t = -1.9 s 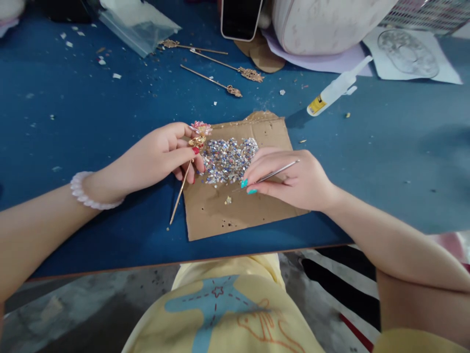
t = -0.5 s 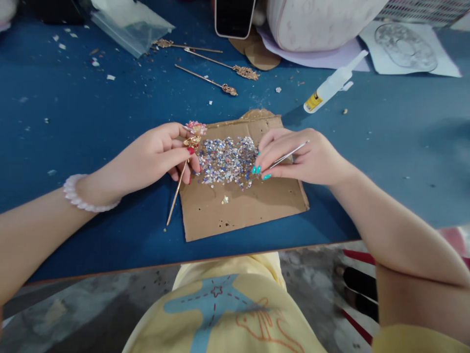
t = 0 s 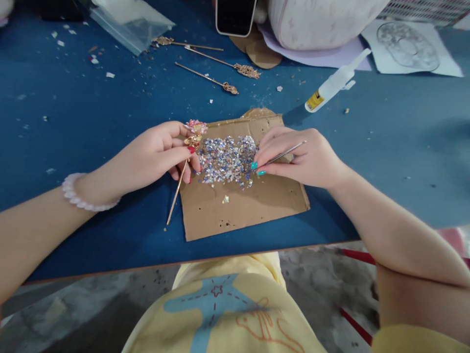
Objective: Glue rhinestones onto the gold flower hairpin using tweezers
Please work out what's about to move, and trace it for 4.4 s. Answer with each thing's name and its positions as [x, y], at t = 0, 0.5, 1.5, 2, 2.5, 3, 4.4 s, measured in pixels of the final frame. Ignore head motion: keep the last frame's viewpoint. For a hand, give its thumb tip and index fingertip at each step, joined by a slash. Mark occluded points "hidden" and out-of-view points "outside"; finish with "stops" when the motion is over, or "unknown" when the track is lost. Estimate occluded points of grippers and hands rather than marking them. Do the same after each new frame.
metal tweezers: [280, 156] [284, 154] [281, 141] [285, 125] [277, 146] [284, 157] [291, 146]
right hand: [255, 169]/[256, 171] [257, 169]/[258, 170] [255, 149]/[253, 149] [269, 129]/[264, 126] [265, 149]/[258, 150] [269, 161]/[264, 164] [274, 152]/[273, 154]

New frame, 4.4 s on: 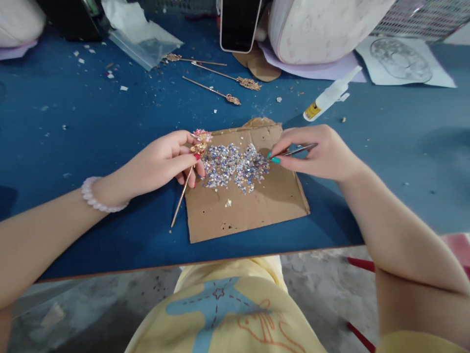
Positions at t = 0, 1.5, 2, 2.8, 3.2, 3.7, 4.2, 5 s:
metal tweezers: [290, 153] [288, 150] [284, 147] [282, 145] [283, 144] stops
right hand: [275, 158]/[274, 161] [274, 158]/[272, 158] [271, 153]/[270, 152] [269, 150]/[267, 149] [270, 149]/[270, 149] [272, 149]/[269, 149] [272, 149]/[270, 150] [271, 150]/[271, 152]

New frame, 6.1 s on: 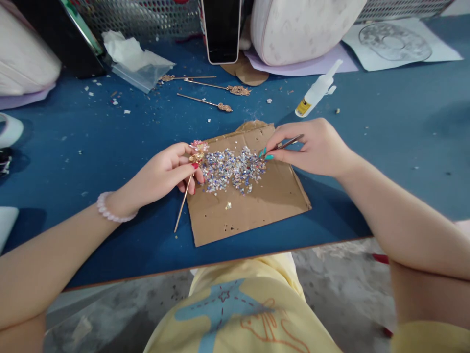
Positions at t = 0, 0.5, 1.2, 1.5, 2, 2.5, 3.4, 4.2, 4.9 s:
metal tweezers: [279, 147] [282, 146] [280, 150] [281, 149] [280, 149] [280, 150] [280, 148] [280, 146] [271, 179]
right hand: [268, 152]/[267, 155] [269, 151]/[269, 154] [265, 154]/[267, 157] [266, 153]/[267, 156] [266, 154]/[266, 156] [266, 153]/[266, 157] [267, 153]/[266, 155] [265, 152]/[266, 153] [253, 181]/[254, 186]

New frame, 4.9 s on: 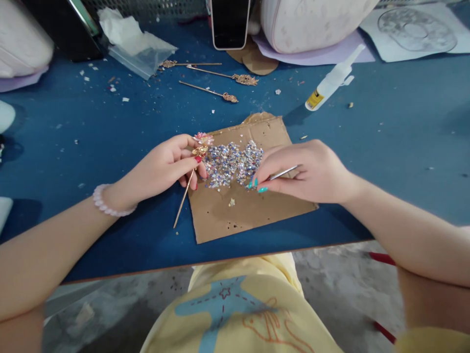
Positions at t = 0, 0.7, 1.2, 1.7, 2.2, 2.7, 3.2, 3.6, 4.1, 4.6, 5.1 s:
gold hairpin with pink flower: [193, 171] [194, 169] [191, 160] [192, 161] [192, 166] [192, 171] stops
metal tweezers: [278, 176] [271, 185] [269, 179] [269, 152] [254, 144] [264, 149] [261, 151] [264, 144] [262, 149] stops
left hand: [203, 159]/[205, 155] [205, 158]/[205, 156] [200, 151]/[199, 147] [200, 152]/[200, 148] [200, 153]/[201, 150] [197, 160]/[199, 157] stops
right hand: [258, 178]/[260, 182] [252, 197]/[253, 199] [253, 185]/[249, 187] [259, 156]/[250, 160] [247, 148]/[240, 153] [255, 153]/[255, 155] [253, 158]/[255, 155] [256, 150]/[256, 148] [255, 152]/[255, 153] stops

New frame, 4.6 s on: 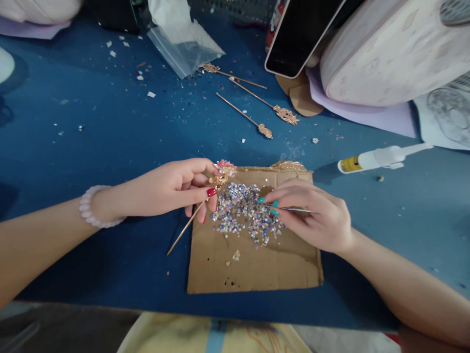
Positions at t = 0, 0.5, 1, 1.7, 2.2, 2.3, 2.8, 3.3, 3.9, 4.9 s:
metal tweezers: [285, 208] [285, 207] [287, 209] [261, 259] [279, 206] [279, 207] [277, 214] [279, 223] [249, 241] [280, 188]
right hand: [273, 206]/[274, 212] [274, 204]/[274, 211] [277, 206]/[275, 214] [264, 264]/[262, 267] [270, 206]/[271, 210] [268, 204]/[268, 209] [268, 210]/[269, 217] [268, 218]/[269, 226] [258, 244]/[254, 246] [276, 187]/[265, 188]

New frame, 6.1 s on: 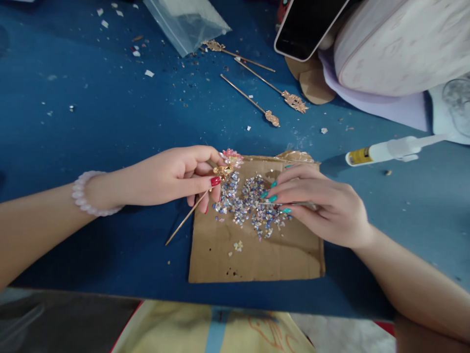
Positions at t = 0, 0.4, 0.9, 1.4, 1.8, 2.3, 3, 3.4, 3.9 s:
metal tweezers: [286, 203] [292, 203] [294, 207] [295, 207] [296, 207] [286, 239] [273, 216] stops
right hand: [279, 204]/[274, 205] [278, 201]/[274, 203] [277, 203]/[275, 207] [279, 201]/[275, 209] [281, 200]/[277, 210] [270, 237]/[269, 241] [260, 212]/[255, 218] [258, 209]/[253, 214] [257, 210]/[255, 213]

